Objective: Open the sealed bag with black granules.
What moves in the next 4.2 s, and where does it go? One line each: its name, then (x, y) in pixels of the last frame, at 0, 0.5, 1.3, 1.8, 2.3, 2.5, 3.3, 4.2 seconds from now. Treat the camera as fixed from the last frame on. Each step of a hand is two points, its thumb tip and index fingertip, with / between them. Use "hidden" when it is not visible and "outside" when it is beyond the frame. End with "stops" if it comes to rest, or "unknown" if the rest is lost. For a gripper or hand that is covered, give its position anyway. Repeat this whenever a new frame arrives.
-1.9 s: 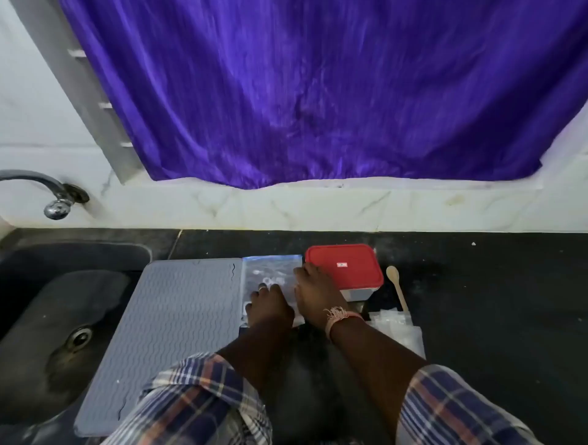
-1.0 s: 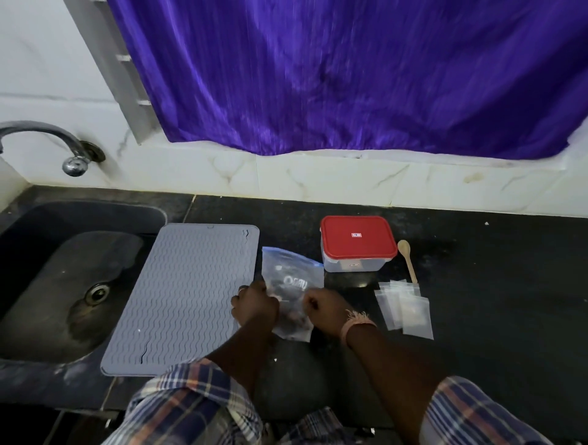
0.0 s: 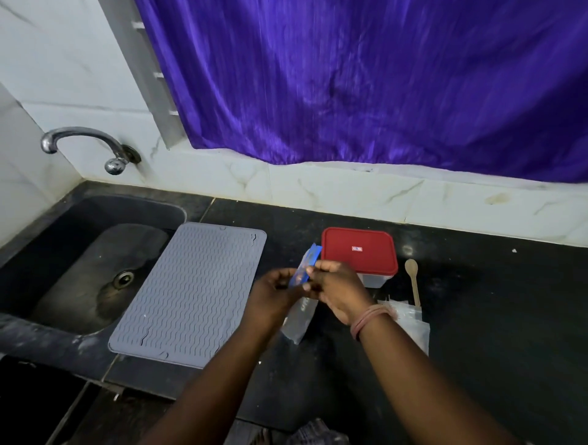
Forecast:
large zip bag with blue seal and black granules: (302, 298) (301, 289) (309, 285) (318, 298) (307, 296) (307, 290) (314, 298) (320, 309)
left hand: (311, 286)/(306, 276) (286, 266)/(287, 271) (279, 268)/(295, 256) (293, 285)/(311, 284) (285, 268)/(300, 275) (284, 271)/(297, 276) (299, 284)/(293, 280) (319, 287)/(326, 304)
right hand: (306, 272)/(300, 273) (317, 262)/(323, 272) (344, 264)/(342, 268) (324, 276)/(309, 277) (317, 292)/(320, 300) (326, 299)/(323, 298) (324, 271)/(317, 283) (332, 271)/(319, 293)

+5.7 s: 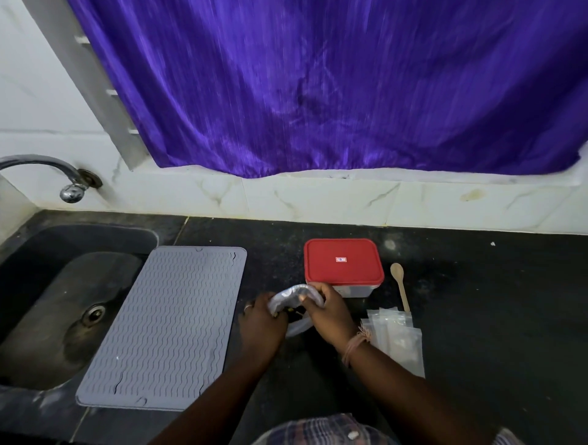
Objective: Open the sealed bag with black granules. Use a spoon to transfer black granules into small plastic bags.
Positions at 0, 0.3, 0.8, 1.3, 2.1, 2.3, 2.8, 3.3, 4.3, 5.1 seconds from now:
small wooden spoon: (401, 285) (401, 285) (401, 285) (401, 285) (401, 285) (401, 285) (401, 285) (399, 279) (311, 323) (300, 320)
small clear zip bag: (406, 350) (406, 350) (408, 348) (372, 342) (365, 354) (362, 344) (369, 340) (361, 357) (255, 308) (270, 294)
left hand: (284, 312)/(277, 297) (295, 304)/(283, 277) (343, 351)/(356, 339) (354, 349)/(355, 346) (340, 350)/(336, 349) (367, 354)/(360, 352) (345, 331)/(348, 331) (325, 333)/(331, 338) (250, 313)/(252, 320) (266, 310)/(261, 311)
right hand: (302, 295)/(302, 289) (352, 303)/(354, 308) (403, 342)/(403, 343) (378, 365)/(372, 360) (369, 352)/(368, 365) (368, 351)/(363, 356) (373, 335)/(371, 346) (403, 297)/(406, 299) (318, 335)/(313, 324) (309, 320)/(305, 322)

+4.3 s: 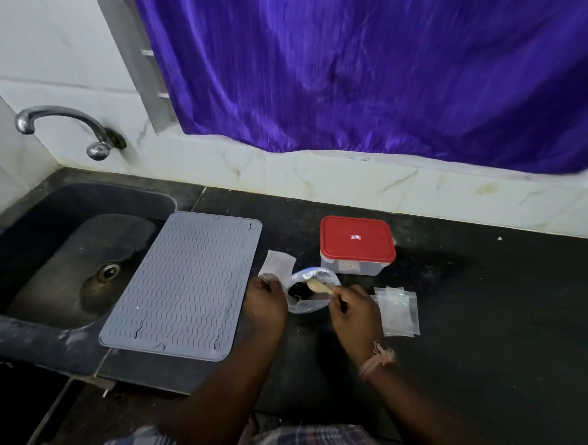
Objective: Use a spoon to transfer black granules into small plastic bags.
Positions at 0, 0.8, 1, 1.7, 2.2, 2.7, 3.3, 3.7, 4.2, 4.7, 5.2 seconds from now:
small wooden spoon: (325, 289) (312, 288) (316, 284) (324, 278) (314, 255) (299, 255) (314, 285) (314, 272) (315, 279) (329, 278) (315, 267)
small clear zip bag: (277, 267) (287, 262) (287, 257) (285, 249) (289, 251) (292, 251) (282, 262) (285, 264) (287, 262) (286, 260) (291, 264)
left hand: (270, 275)/(270, 282) (281, 277)/(275, 278) (278, 269)/(280, 269) (270, 249)/(276, 258) (281, 253)/(284, 252) (282, 259)/(291, 257) (279, 269)/(278, 271) (284, 262)/(289, 271) (290, 259)/(290, 273) (285, 258)/(291, 270) (289, 274)/(291, 272)
right hand: (333, 299)/(329, 289) (321, 288)/(317, 290) (326, 287)/(320, 286) (339, 287)/(339, 288) (329, 258)/(322, 259) (310, 278)/(300, 257) (322, 289)/(320, 289) (319, 287)/(315, 277) (323, 281)/(318, 282) (338, 285)/(334, 289) (326, 267)/(321, 270)

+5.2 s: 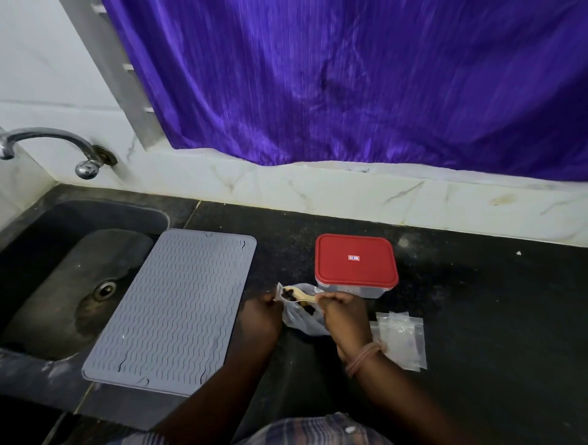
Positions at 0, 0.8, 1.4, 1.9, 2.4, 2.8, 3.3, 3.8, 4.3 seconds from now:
small wooden spoon: (306, 296) (286, 290) (326, 311) (316, 309) (315, 308) (321, 308) (330, 306) (306, 300) (297, 299)
small clear zip bag: (280, 293) (282, 290) (285, 295) (279, 306) (282, 297) (285, 295) (283, 309) (286, 305) (289, 309)
left hand: (280, 302)/(283, 299) (278, 298)/(289, 292) (290, 301)/(295, 299) (285, 321)/(282, 316) (289, 313)/(290, 306) (298, 302)/(293, 302) (281, 312)/(287, 309) (283, 308)/(287, 301) (281, 304)/(289, 296)
right hand: (318, 296)/(313, 300) (296, 310)/(292, 307) (335, 316)/(334, 319) (323, 311)/(323, 317) (327, 311)/(321, 314) (335, 312)/(328, 311) (346, 310)/(338, 308) (321, 298)/(314, 297) (304, 305)/(303, 306)

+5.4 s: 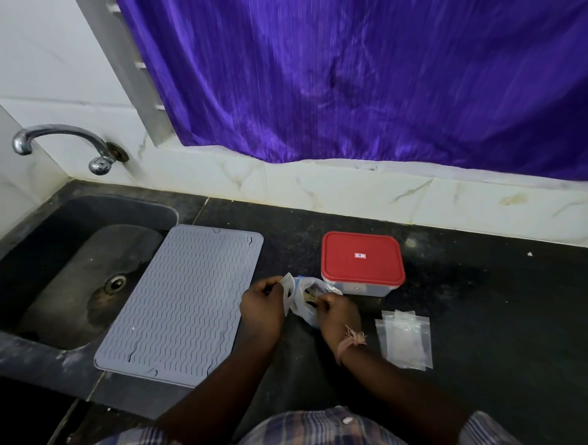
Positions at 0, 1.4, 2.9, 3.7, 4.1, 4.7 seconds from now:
small wooden spoon: (312, 299) (324, 308) stops
small clear zip bag: (288, 293) (324, 275) (331, 278) (335, 285) (349, 312) (373, 348)
left hand: (278, 286)/(287, 279) (320, 262)/(324, 262) (313, 264)/(320, 263) (319, 264)/(325, 268) (341, 293)/(344, 297) (371, 327)/(369, 325)
right hand: (318, 301)/(315, 299) (337, 259)/(335, 261) (348, 267)/(348, 269) (350, 273)/(344, 272) (369, 300)/(361, 305) (380, 351)/(371, 364)

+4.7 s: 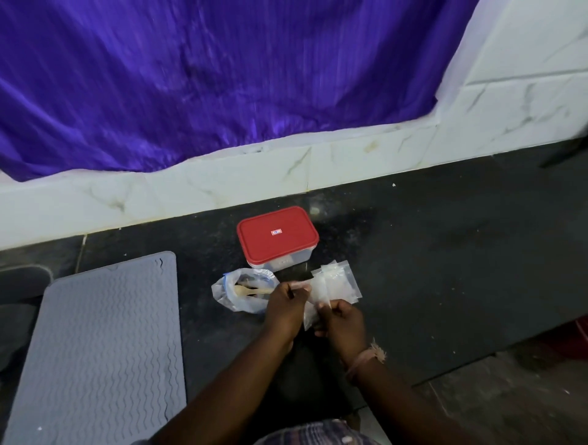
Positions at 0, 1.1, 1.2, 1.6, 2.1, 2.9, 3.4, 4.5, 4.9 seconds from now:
small clear zip bag: (338, 283) (338, 283) (345, 270) (335, 261) (313, 268) (271, 251) (246, 267) (205, 290) (210, 286)
left hand: (307, 287)/(305, 286) (310, 312)/(303, 304) (311, 311)/(300, 304) (313, 261)/(321, 275) (301, 273)/(303, 270) (265, 270)/(263, 269) (225, 264)/(232, 262) (224, 294)/(225, 300) (209, 303)/(208, 301)
right hand: (320, 303)/(318, 316) (351, 281)/(353, 275) (355, 277)/(356, 276) (349, 266)/(348, 271) (315, 270)/(321, 280) (274, 254)/(274, 257) (257, 261)/(248, 257) (266, 291)/(261, 288) (261, 291)/(263, 298)

